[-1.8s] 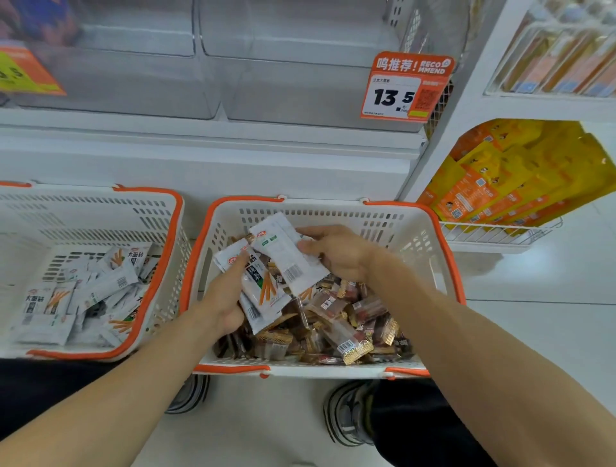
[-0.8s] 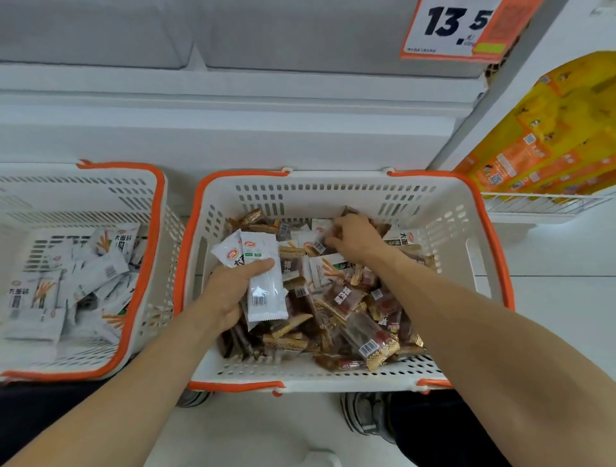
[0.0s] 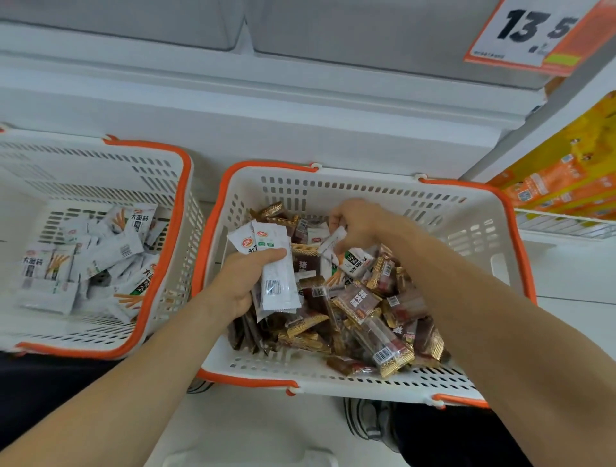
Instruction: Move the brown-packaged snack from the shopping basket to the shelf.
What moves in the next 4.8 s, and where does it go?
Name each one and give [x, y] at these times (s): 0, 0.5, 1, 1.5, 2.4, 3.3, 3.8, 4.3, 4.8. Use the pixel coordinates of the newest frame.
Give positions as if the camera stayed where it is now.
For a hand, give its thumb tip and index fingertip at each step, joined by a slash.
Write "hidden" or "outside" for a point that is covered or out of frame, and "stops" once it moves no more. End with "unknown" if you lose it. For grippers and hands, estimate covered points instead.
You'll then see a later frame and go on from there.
bunch of white snack packets: [269, 265] [242, 255] [73, 255] hidden hidden hidden hidden hidden hidden
white snack packet: [329, 246] [328, 220] hidden hidden hidden hidden hidden hidden hidden
bunch of white snack packets: hidden hidden hidden hidden [325, 243] [336, 240] [345, 200] [332, 248] [356, 247]
left hand: [285, 256]/[285, 248] [258, 238]/[261, 226] [78, 227]/[54, 209] [277, 269]/[275, 260] [322, 262]/[312, 248] [334, 261]/[330, 236] [347, 203]/[311, 180] [330, 265]/[321, 250] [351, 260]/[342, 247]
right hand: [333, 253]/[333, 234] [336, 195]/[356, 203] [145, 278]/[136, 221] [320, 246]/[323, 224] [325, 264]/[333, 236] [331, 259]/[339, 231] [357, 198]/[370, 186] [358, 257]/[364, 251] [419, 244]/[420, 238]

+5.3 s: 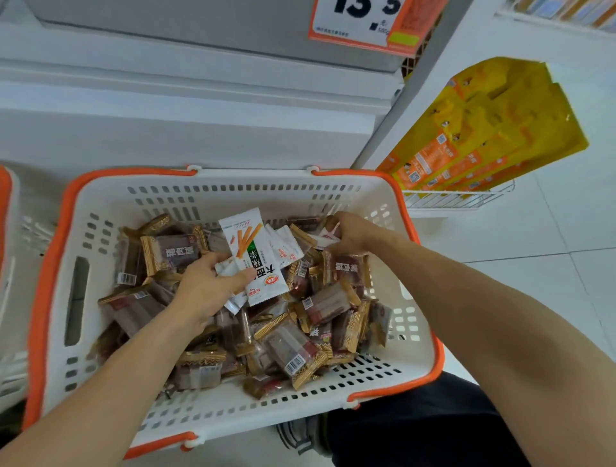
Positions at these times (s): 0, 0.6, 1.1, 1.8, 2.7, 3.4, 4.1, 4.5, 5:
bunch of white snack packets: [257, 256] [172, 238] outside hidden hidden hidden hidden hidden hidden
white snack packet: [325, 237] [251, 213] outside hidden hidden hidden hidden hidden hidden
handful of brown snack packets: hidden hidden hidden [218, 311] [157, 249] [178, 247] stops
bunch of white snack packets: hidden hidden hidden hidden [210, 323] [210, 331] [278, 308] [243, 314] [211, 308]
left hand: [255, 271]/[242, 257] [180, 252]/[162, 248] outside [232, 356]/[225, 302] [137, 273]/[114, 243] [191, 345]/[188, 317] [281, 326]/[268, 301] [245, 316]/[238, 317] [215, 296]/[209, 306]
right hand: [327, 250]/[331, 230] [253, 214]/[266, 198] outside [232, 352]/[222, 277] [230, 299]/[231, 266] [227, 339]/[227, 315] [296, 301]/[290, 292] [307, 365]/[279, 289] [315, 326]/[326, 241]

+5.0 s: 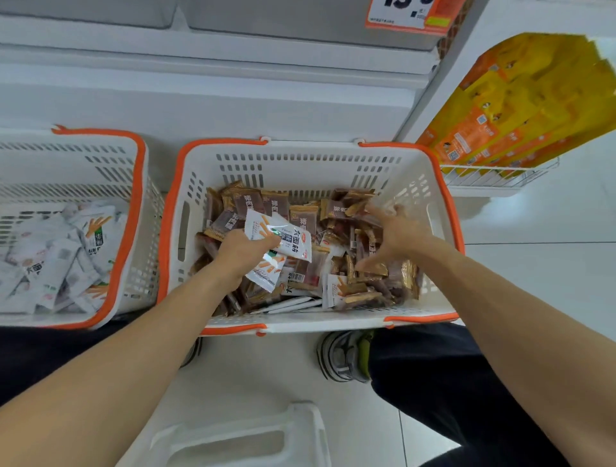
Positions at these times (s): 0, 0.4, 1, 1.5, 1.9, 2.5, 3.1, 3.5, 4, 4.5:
bunch of white snack packets: [276, 244] [281, 255] [281, 249] [263, 258] [264, 243] [3, 186] hidden hidden hidden hidden
white snack packet: [335, 290] [335, 290] [335, 290] [337, 285] [325, 241] [7, 192] hidden hidden hidden hidden
left hand: [279, 237]/[274, 243] [284, 251]/[281, 254] [285, 244]/[280, 244] [267, 252]/[265, 253] [268, 239]/[265, 237] [23, 187]/outside [267, 280]/[261, 265] [278, 294]/[282, 266] [248, 192]/[232, 182] [292, 278]/[302, 236]
right hand: [356, 270]/[368, 205] [352, 302]/[349, 236] [360, 226]/[356, 213] [327, 286]/[324, 266] [325, 214]/[335, 218] [68, 170]/[99, 185] [307, 291]/[301, 269] [308, 289]/[295, 252] [303, 228]/[315, 213] [310, 301]/[299, 245]

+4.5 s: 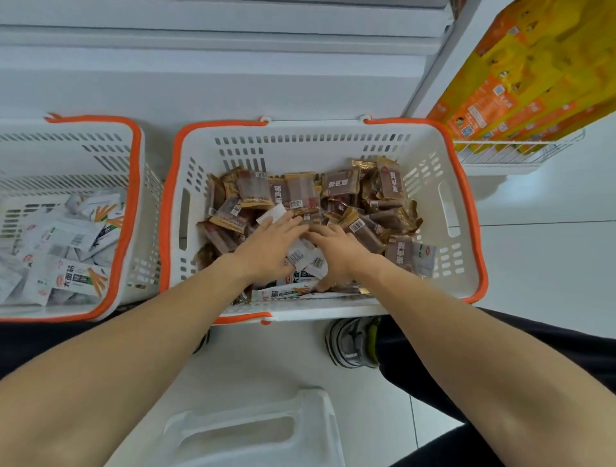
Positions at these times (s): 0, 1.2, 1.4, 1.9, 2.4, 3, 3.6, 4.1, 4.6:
bunch of white snack packets: [294, 246] [284, 240] [272, 226] [248, 245] [248, 254] [254, 262] [237, 209] [111, 211] [44, 232]
small stack of white snack packets: hidden [293, 284] [293, 284] [290, 283] [294, 284] [296, 286] [317, 217] [149, 175] hidden
left hand: [297, 265]/[307, 222] [284, 263]/[271, 249] [285, 249]/[254, 227] [275, 250]/[253, 242] [274, 254]/[259, 245] [275, 245]/[267, 254] [248, 186]/[242, 186] [121, 165]/[136, 162] [31, 233]/[16, 210]
right hand: [317, 288]/[304, 231] [331, 228]/[336, 220] [326, 254]/[327, 245] [313, 289]/[298, 266] [316, 289]/[299, 267] [317, 292]/[309, 274] [324, 221]/[325, 205] [165, 167]/[170, 170] [154, 197]/[176, 194]

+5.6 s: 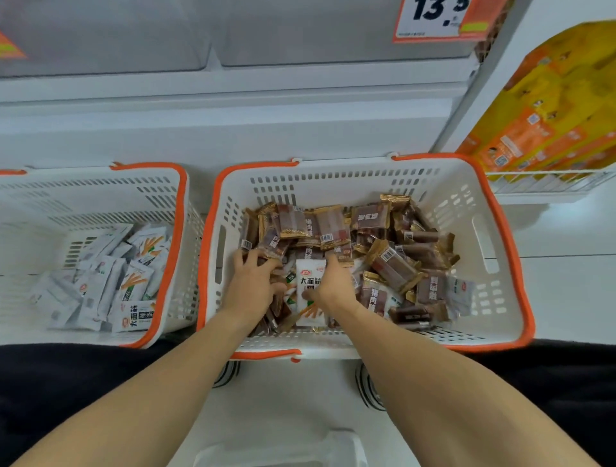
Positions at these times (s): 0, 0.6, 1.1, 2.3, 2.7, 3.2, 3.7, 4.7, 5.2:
handful of brown snack packets: [269, 274] [325, 197] [342, 208] hidden hidden hidden hidden hidden hidden
bunch of white snack packets: [311, 291] [369, 265] [332, 262] [375, 229] [272, 265] [269, 273] [274, 286] [288, 282] [228, 254]
left hand: [285, 281]/[279, 260] [308, 170]/[306, 194] [304, 304]/[292, 281] [324, 219]/[320, 227] [277, 279]/[269, 271] [279, 275]/[272, 275] [279, 294]/[273, 282] [290, 266]/[298, 269] [244, 241]/[238, 231]
right hand: [305, 295]/[323, 266] [362, 262]/[373, 264] [326, 258]/[336, 248] [371, 220]/[370, 217] [327, 281]/[338, 284] [313, 288]/[327, 292] [284, 283]/[296, 288] [304, 303]/[289, 292] [279, 259]/[294, 264]

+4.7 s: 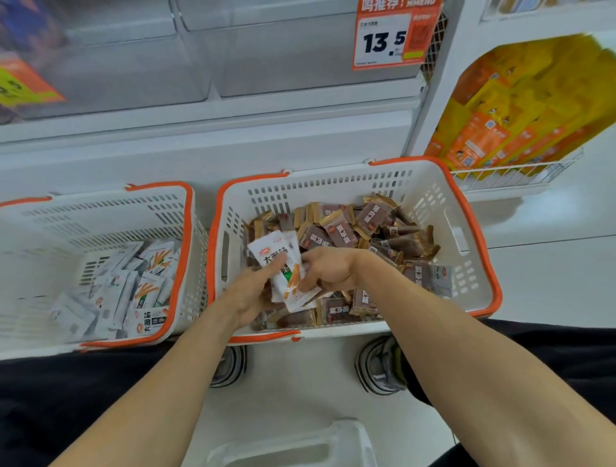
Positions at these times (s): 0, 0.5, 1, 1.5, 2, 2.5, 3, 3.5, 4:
bunch of white snack packets: [284, 268] [237, 244] [225, 265] [228, 250] [100, 264] hidden hidden hidden hidden
white snack packet: hidden [293, 295] [293, 294] [256, 228] [131, 265] hidden hidden hidden hidden
white snack packet: hidden hidden hidden [313, 285] [313, 285] [313, 285] [316, 285] [313, 261] [317, 261]
left hand: [285, 257]/[293, 262] [245, 237]/[239, 230] [236, 252]/[233, 251] [238, 234]/[239, 235] [118, 256]/[95, 255] [275, 265]/[271, 261] [283, 278]/[267, 251] [284, 267]/[271, 264] [280, 252]/[278, 266]
right hand: [300, 290]/[287, 283] [276, 252]/[290, 259] [293, 299]/[311, 285] [257, 237]/[259, 224] [150, 277]/[152, 241] [316, 276]/[317, 266] [324, 291]/[310, 268] [309, 264]/[313, 258] [310, 251]/[316, 256]

